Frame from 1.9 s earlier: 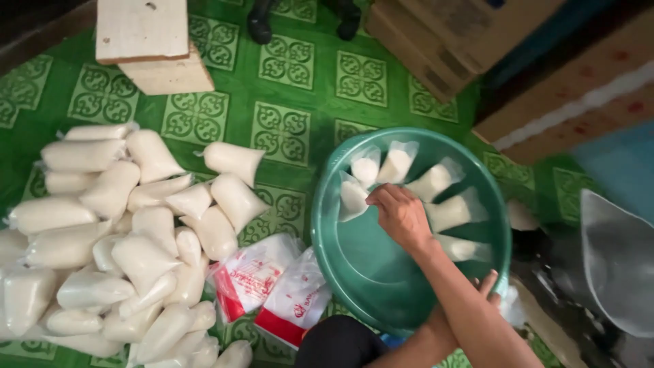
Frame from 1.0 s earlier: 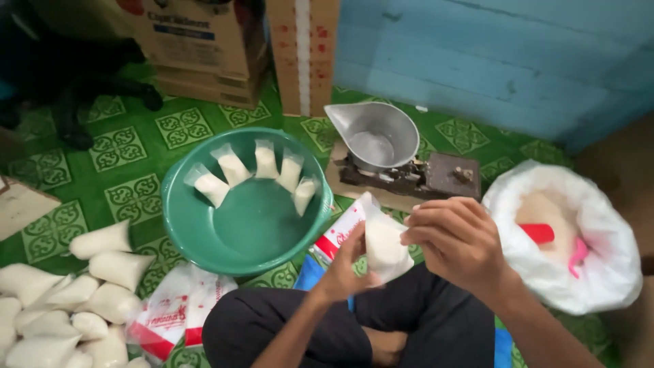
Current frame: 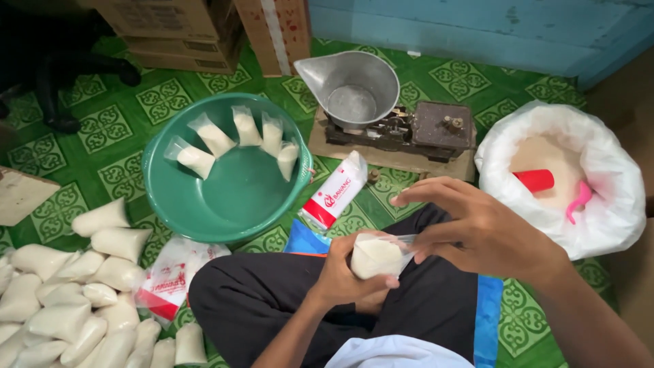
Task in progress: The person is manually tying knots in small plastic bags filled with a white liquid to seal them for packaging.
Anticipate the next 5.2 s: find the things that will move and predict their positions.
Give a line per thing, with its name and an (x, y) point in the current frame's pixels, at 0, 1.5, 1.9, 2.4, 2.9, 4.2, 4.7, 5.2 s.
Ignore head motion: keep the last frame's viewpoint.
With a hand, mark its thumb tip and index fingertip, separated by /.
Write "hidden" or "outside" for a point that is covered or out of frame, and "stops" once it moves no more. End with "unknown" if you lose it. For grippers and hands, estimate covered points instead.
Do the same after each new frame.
small clear plastic bag with white filling: (376, 258) (373, 291) (393, 320) (364, 283) (350, 258) (331, 276) (330, 280) (329, 286)
left hand: (396, 287)/(393, 240) (396, 298)/(382, 291) (404, 333)/(399, 299) (388, 290)/(375, 277) (355, 262)/(344, 247) (353, 294)/(342, 259) (348, 287)/(339, 265) (353, 288)/(343, 281)
right hand: (415, 246)/(415, 252) (366, 250)/(410, 264) (394, 296)/(444, 284) (376, 297)/(370, 251) (372, 272)/(350, 263) (358, 279)/(345, 253) (353, 256)/(360, 256) (322, 285)/(328, 253)

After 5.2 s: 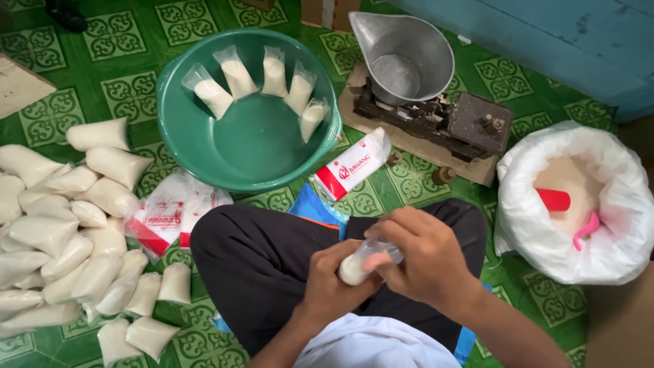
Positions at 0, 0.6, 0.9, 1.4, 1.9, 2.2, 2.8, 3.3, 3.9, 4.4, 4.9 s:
small clear plastic bag with white filling: (363, 263) (391, 285) (432, 304) (485, 256) (505, 256) (503, 253) (496, 252) (492, 255) stops
left hand: (383, 270)/(373, 260) (406, 297)/(392, 284) (441, 321)/(432, 282) (497, 272)/(502, 248) (502, 248)/(506, 248) (498, 246)/(503, 242) (495, 270)/(498, 235) (460, 266)/(449, 253) (477, 259)/(459, 238) (473, 263)/(459, 253) (456, 261)/(453, 250)
right hand: (369, 262)/(371, 229) (391, 240)/(430, 254) (442, 273)/(495, 275) (494, 251)/(514, 261) (519, 243)/(524, 255) (514, 260)/(517, 245) (517, 254)/(520, 258) (517, 252)/(519, 257) (516, 253)/(519, 257) (514, 256)/(517, 262) (517, 258)/(521, 263)

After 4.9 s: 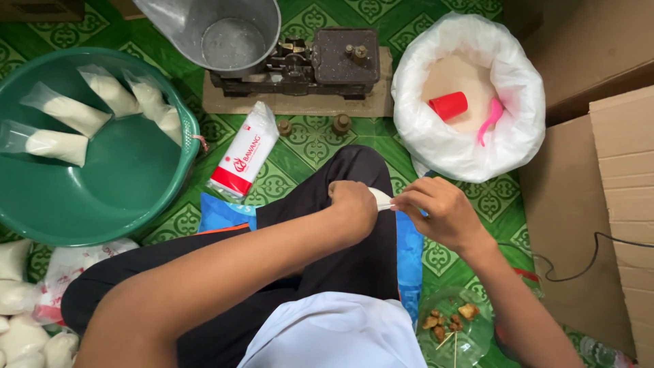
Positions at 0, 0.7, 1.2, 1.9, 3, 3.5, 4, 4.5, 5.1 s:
small clear plastic bag with white filling: (379, 200) (382, 197) (383, 195) (380, 223) (382, 212) (381, 221) (381, 227) stops
left hand: (358, 217)/(357, 206) (371, 215)/(365, 207) (366, 206)/(363, 205) (363, 213)/(360, 218) (371, 216)/(361, 228) (372, 218)/(360, 226) (380, 223)/(376, 245) (383, 222)/(388, 245) (382, 227)/(385, 248)
right hand: (394, 199)/(397, 203) (387, 219)/(390, 198) (390, 214)/(399, 204) (387, 215)/(395, 211) (399, 225)/(406, 220) (390, 222)/(405, 231) (386, 223)/(402, 237) (388, 223)/(401, 239) (384, 225)/(395, 243)

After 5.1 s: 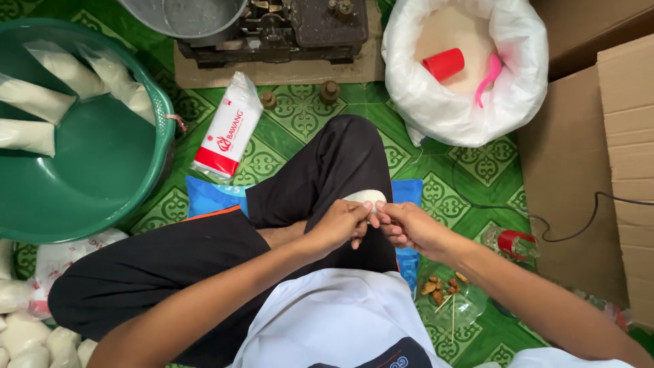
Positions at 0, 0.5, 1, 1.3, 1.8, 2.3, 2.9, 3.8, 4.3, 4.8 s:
small clear plastic bag with white filling: (367, 200) (365, 203) (365, 203) (370, 185) (412, 200) (509, 234) (389, 267) (385, 234) (382, 105) (379, 227)
left hand: (372, 202)/(376, 223) (370, 214)/(374, 231) (368, 209)/(370, 228) (376, 189)/(370, 210) (438, 148)/(413, 152) (418, 267)/(404, 278) (372, 273)/(337, 262) (378, 233)/(346, 256) (372, 167)/(357, 159) (368, 208)/(343, 192)
right hand: (374, 200)/(385, 218) (373, 209)/(384, 226) (377, 207)/(380, 225) (384, 197)/(385, 213) (434, 171)/(437, 186) (443, 236)/(422, 250) (392, 234)/(401, 226) (413, 228)/(434, 247) (357, 170)/(354, 176) (377, 139)/(369, 132)

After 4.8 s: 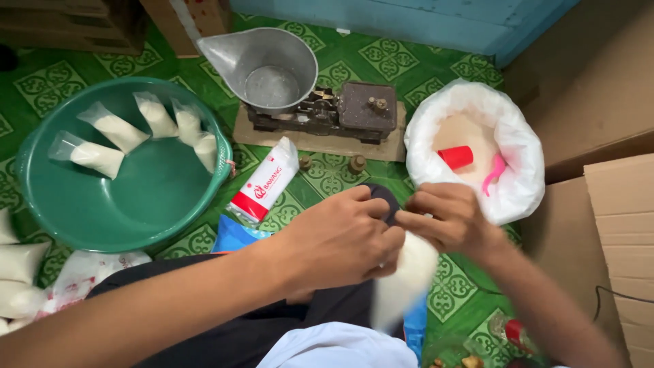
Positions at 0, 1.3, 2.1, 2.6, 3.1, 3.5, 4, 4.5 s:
small clear plastic bag with white filling: (405, 276) (391, 228) (390, 230) (389, 230) (390, 230) (393, 229) stops
left hand: (402, 254)/(381, 240) (391, 223)/(394, 227) (390, 225)/(393, 221) (399, 227)/(392, 220) (399, 225)/(388, 215) (395, 224)/(382, 210) (396, 233)/(379, 213) (399, 231)/(384, 216)
right hand: (407, 206)/(400, 200) (408, 219)/(398, 232) (397, 221)/(399, 216) (398, 221)/(396, 216) (400, 221)/(397, 218) (404, 216)/(398, 224) (408, 217)/(399, 226) (406, 225)/(408, 227)

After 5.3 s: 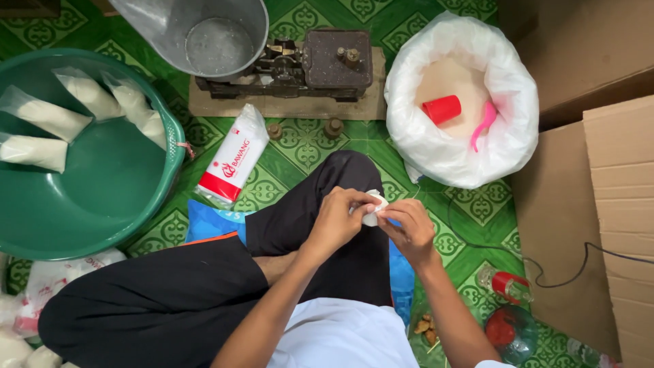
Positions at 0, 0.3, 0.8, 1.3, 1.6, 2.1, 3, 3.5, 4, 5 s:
left hand: (375, 207)/(378, 204) (374, 208)/(374, 207) (370, 207)/(369, 212) (351, 204)/(353, 209) (350, 202)/(352, 206) (374, 222)/(375, 214) (363, 198)/(359, 208) (369, 212)/(358, 191) (367, 217)/(365, 212) (372, 217)/(371, 222)
right hand: (374, 212)/(380, 214) (377, 212)/(379, 213) (378, 205)/(384, 212) (379, 214)/(386, 217) (382, 210)/(388, 213) (388, 214)/(386, 213) (372, 214)/(378, 218) (378, 209)/(382, 212) (371, 217)/(379, 218) (379, 213)/(389, 218)

